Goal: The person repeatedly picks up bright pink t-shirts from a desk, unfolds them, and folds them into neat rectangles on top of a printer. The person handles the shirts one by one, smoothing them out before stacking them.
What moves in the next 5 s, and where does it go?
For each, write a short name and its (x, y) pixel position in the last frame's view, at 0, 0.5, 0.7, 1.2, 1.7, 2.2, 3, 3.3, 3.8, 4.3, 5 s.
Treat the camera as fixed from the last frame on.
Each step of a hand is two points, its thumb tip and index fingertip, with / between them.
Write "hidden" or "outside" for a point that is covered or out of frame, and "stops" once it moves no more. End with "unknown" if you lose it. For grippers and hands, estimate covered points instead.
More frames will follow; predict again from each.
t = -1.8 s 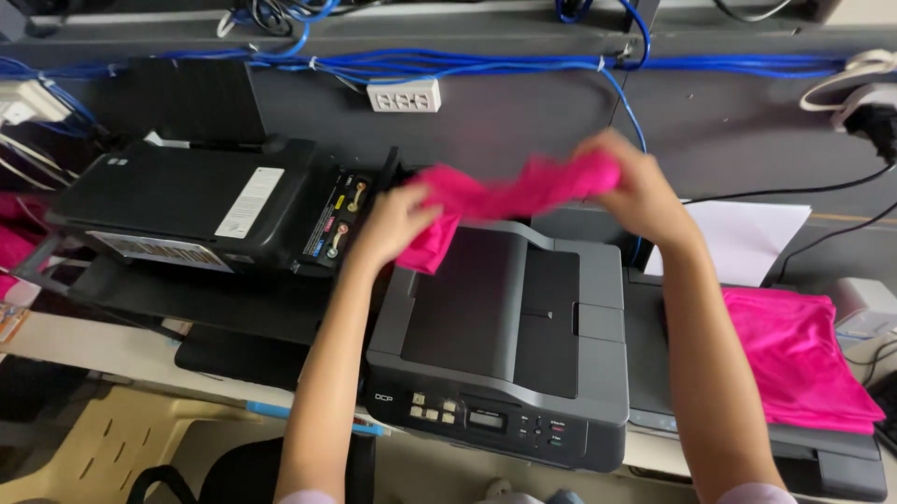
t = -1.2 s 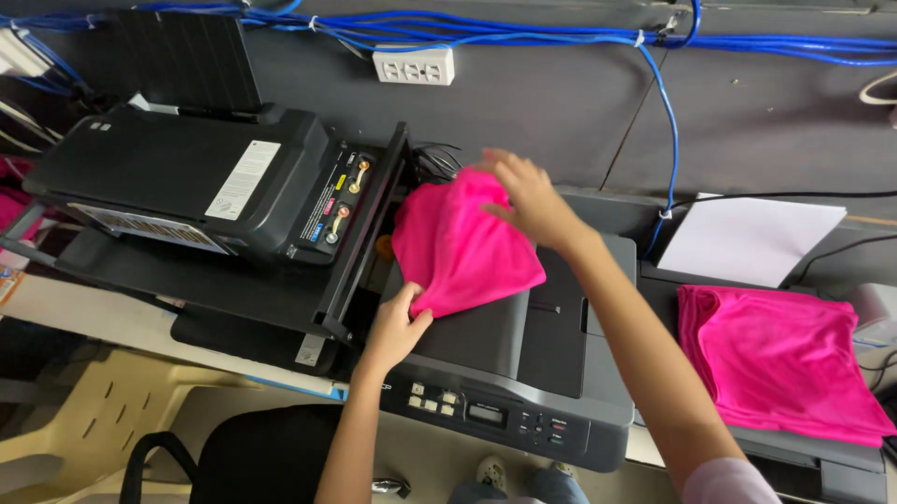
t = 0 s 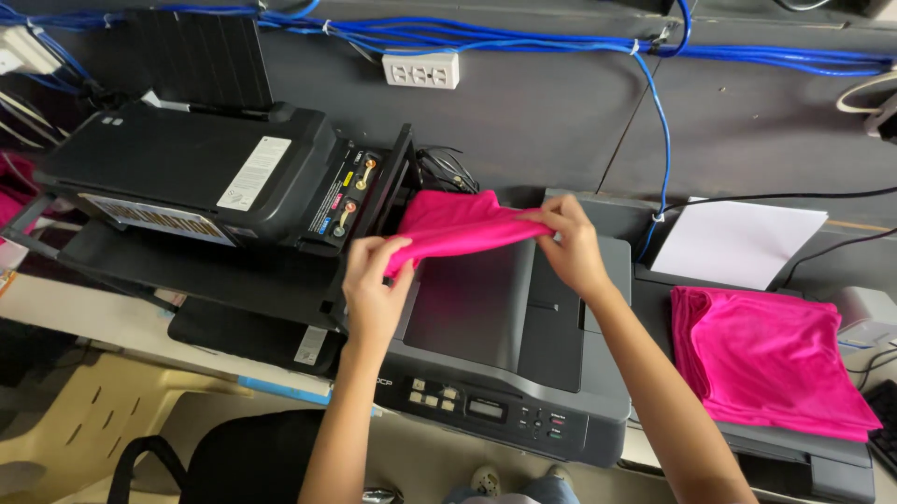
bright pink t-shirt: (460, 228) (458, 236) (464, 212) (483, 198) (487, 203) (486, 220) (497, 291) (491, 262) (492, 275) (584, 305) (749, 375)
left hand: (408, 261)/(404, 236) (405, 210)/(397, 190) (403, 182)/(403, 161) (423, 149)/(414, 129) (422, 138)/(428, 122) (396, 264)/(402, 237) (435, 250)/(441, 242) (448, 211)/(440, 203) (468, 247)/(446, 245) (525, 276)/(529, 265) (692, 332)/(686, 336)
right hand: (534, 233)/(523, 214) (578, 184)/(558, 176) (601, 152)/(574, 146) (609, 123)/(584, 136) (599, 108)/(577, 105) (602, 237)/(580, 234) (574, 252)/(558, 251) (546, 221)/(555, 221) (516, 241)/(525, 245) (631, 250)/(615, 239) (871, 350)/(845, 325)

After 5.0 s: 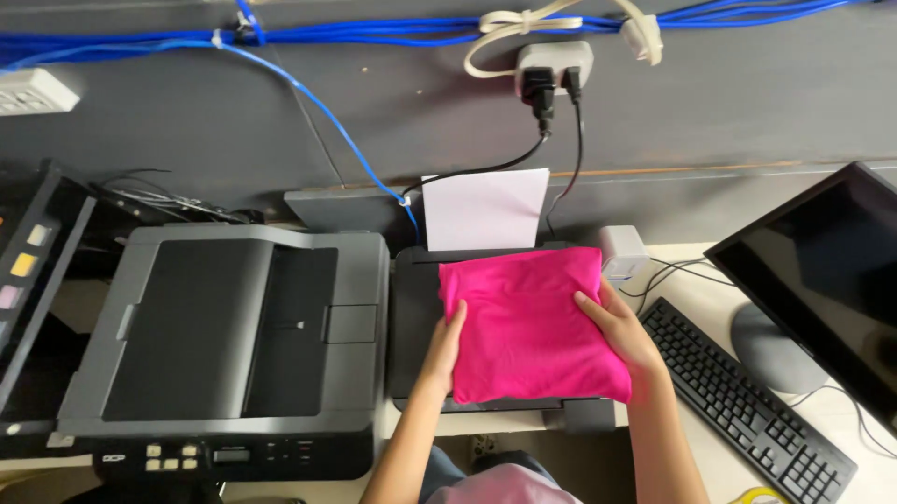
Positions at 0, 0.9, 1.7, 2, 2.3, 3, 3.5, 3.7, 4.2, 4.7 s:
bright pink t-shirt: (530, 326) (513, 317) (523, 317) (523, 317) (523, 317) (523, 317) (523, 317) (523, 317) hidden hidden
left hand: (461, 304)/(475, 303) (468, 276)/(452, 267) (526, 308)/(496, 263) (531, 321)/(501, 266) (530, 332)/(505, 286) (500, 357)/(486, 330) outside outside outside outside
right hand: (578, 294)/(569, 272) (568, 277)/(579, 261) (514, 334)/(535, 267) (518, 347)/(534, 269) (521, 351)/(525, 277) (511, 370)/(504, 310) outside outside outside outside

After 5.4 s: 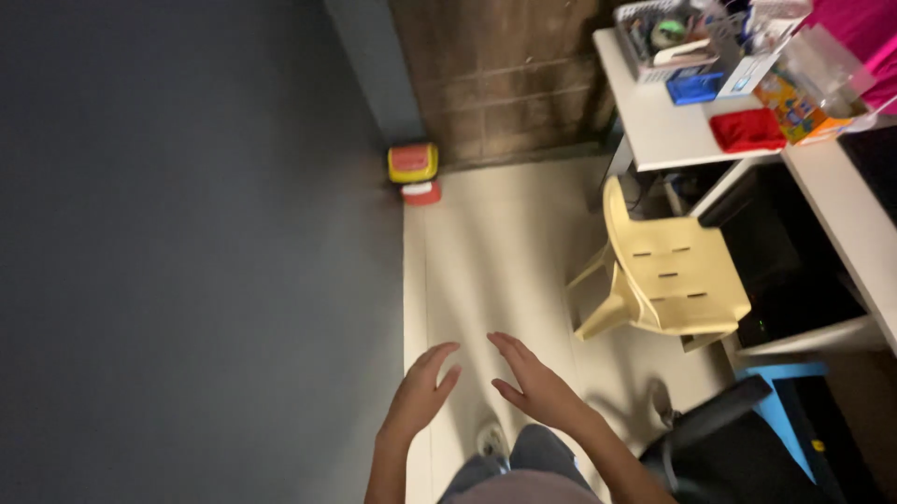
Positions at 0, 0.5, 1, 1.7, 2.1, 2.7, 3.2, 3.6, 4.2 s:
bright pink t-shirt: (858, 39) (858, 39) (858, 39) (858, 39) (858, 39) (857, 8) outside outside (781, 13)
left hand: (458, 364)/(456, 342) (509, 164)/(511, 154) (586, 30)/(592, 32) outside outside outside outside outside outside
right hand: (494, 383)/(490, 335) (543, 176)/(550, 145) (608, 55)/(623, 31) outside outside outside outside outside outside

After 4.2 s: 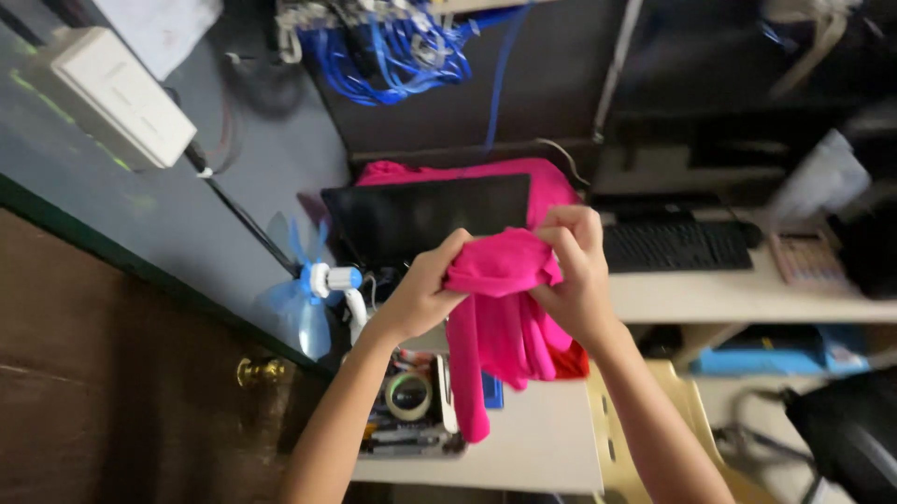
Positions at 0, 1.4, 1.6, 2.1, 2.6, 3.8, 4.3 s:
bright pink t-shirt: (502, 301) outside outside outside outside outside outside
left hand: (484, 281)/(482, 248) outside outside outside outside outside outside
right hand: (530, 270)/(535, 235) outside outside unknown

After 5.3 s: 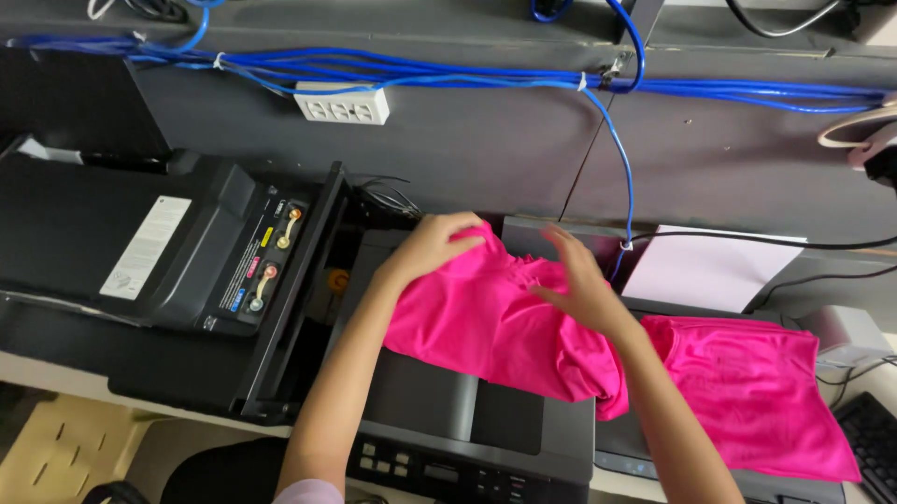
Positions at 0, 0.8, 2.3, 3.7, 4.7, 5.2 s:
bright pink t-shirt: (498, 319) (497, 293) (488, 311) outside outside outside
left hand: (481, 240)/(483, 226) (428, 245)/(419, 244) (416, 281)/(413, 280) outside outside outside
right hand: (534, 288)/(545, 230) (510, 219)/(526, 206) (515, 266)/(531, 261) (446, 426)/(438, 433) outside outside

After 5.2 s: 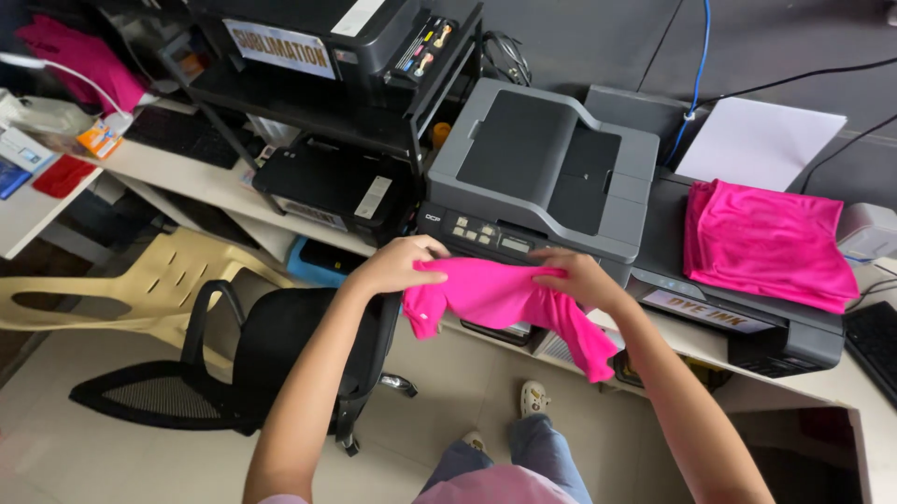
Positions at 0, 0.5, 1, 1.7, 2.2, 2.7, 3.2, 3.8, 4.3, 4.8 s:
bright pink t-shirt: (493, 294) (512, 268) (534, 211) (566, 18) (551, 61) (556, 77) (549, 67) (546, 47) (531, 126) (530, 127)
left hand: (443, 281)/(437, 272) (448, 229)/(489, 231) (468, 152)/(499, 152) outside (504, 39)/(512, 42) (510, 54)/(506, 45) outside/(514, 3) (503, 61)/(496, 55) (491, 151)/(485, 157) (509, 115)/(504, 112)
right hand: (536, 282)/(541, 274) (578, 210)/(554, 211) (614, 155)/(601, 154) outside (611, 19)/outside (603, 32)/(605, 15) (600, 3)/outside (608, 82)/(604, 63) (590, 176)/(582, 171) (562, 127)/(569, 114)

